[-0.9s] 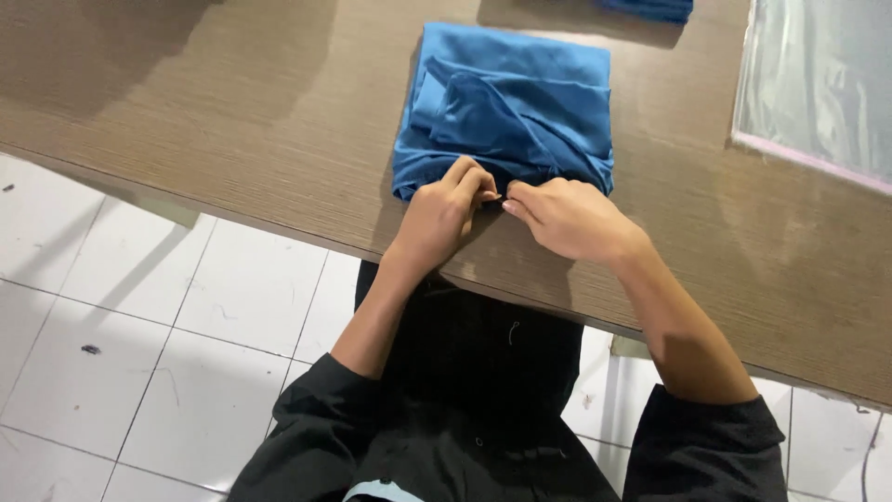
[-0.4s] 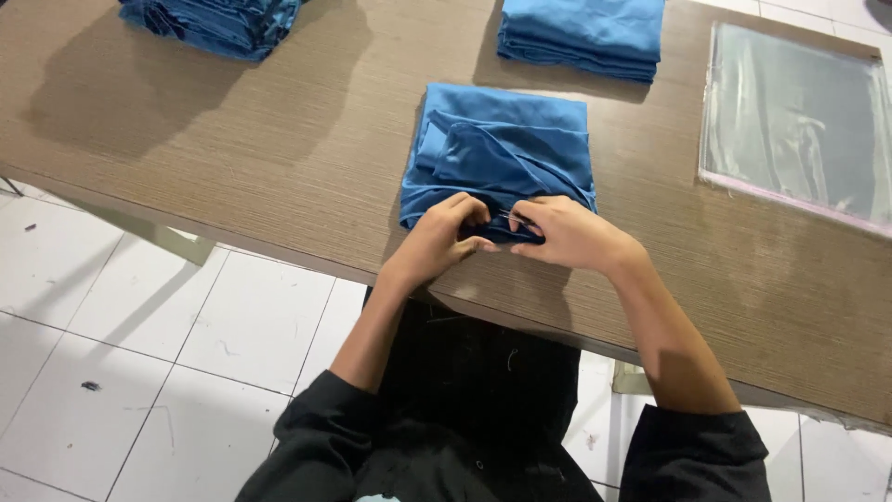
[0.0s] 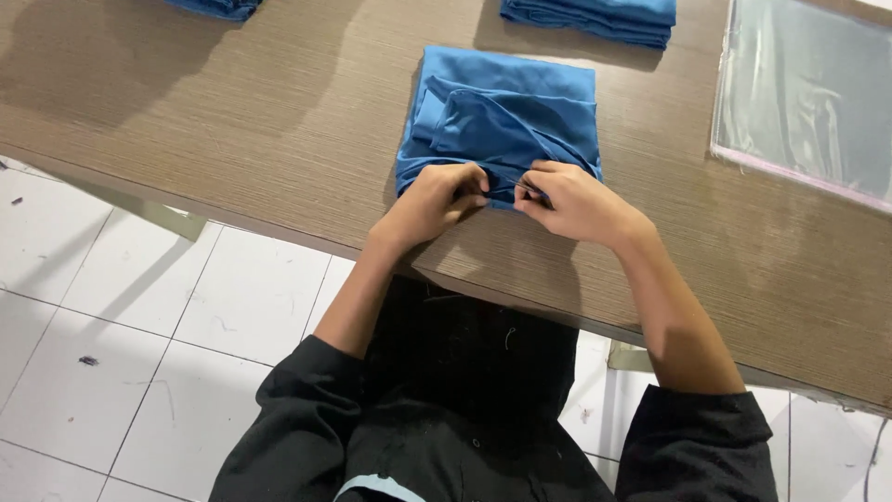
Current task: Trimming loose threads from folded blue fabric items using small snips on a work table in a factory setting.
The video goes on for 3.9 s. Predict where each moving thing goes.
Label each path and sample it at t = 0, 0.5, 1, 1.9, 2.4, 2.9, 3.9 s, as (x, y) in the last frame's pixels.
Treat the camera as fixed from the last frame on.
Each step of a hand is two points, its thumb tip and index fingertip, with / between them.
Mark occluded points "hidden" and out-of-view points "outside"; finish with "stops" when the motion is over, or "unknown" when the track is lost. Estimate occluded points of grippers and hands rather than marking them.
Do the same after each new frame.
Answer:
left hand: (484, 202)/(485, 190) (493, 202)/(491, 188) (484, 190)/(483, 191) (485, 209)/(483, 196) (482, 199)/(484, 196) (384, 162)/(398, 140) (418, 196)/(414, 196)
right hand: (519, 205)/(541, 202) (512, 197)/(531, 200) (512, 199)/(533, 200) (514, 214)/(534, 208) (516, 213)/(522, 204) (525, 188)/(524, 197) (511, 197)/(513, 188)

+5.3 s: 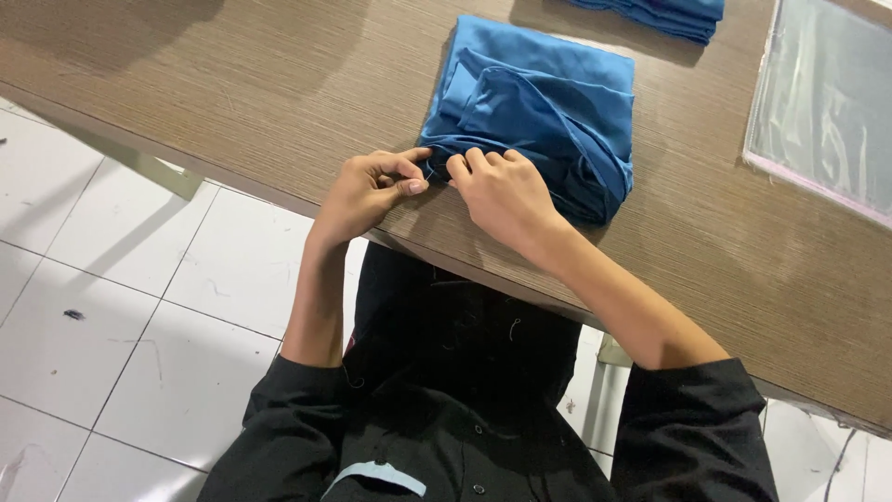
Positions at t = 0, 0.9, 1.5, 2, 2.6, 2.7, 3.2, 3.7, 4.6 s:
small thread snips: (449, 172) (489, 127) (489, 133) (532, 94) (561, 178) (570, 178) (651, 113) (647, 90) hidden
left hand: (427, 188)/(425, 187) (440, 174)/(425, 169) (416, 165)/(409, 161) (417, 159)/(413, 118) (445, 135)/(446, 111) (454, 122)/(458, 91) (504, 133)/(511, 123) (480, 184)/(498, 166) (549, 245)/(601, 224)
right hand: (454, 179)/(461, 169) (493, 147)/(508, 136) (489, 150)/(501, 135) (525, 106)/(547, 98) (533, 206)/(508, 189) (540, 204)/(512, 191) (633, 127)/(659, 118) (644, 102)/(662, 93) (645, 63)/(642, 56)

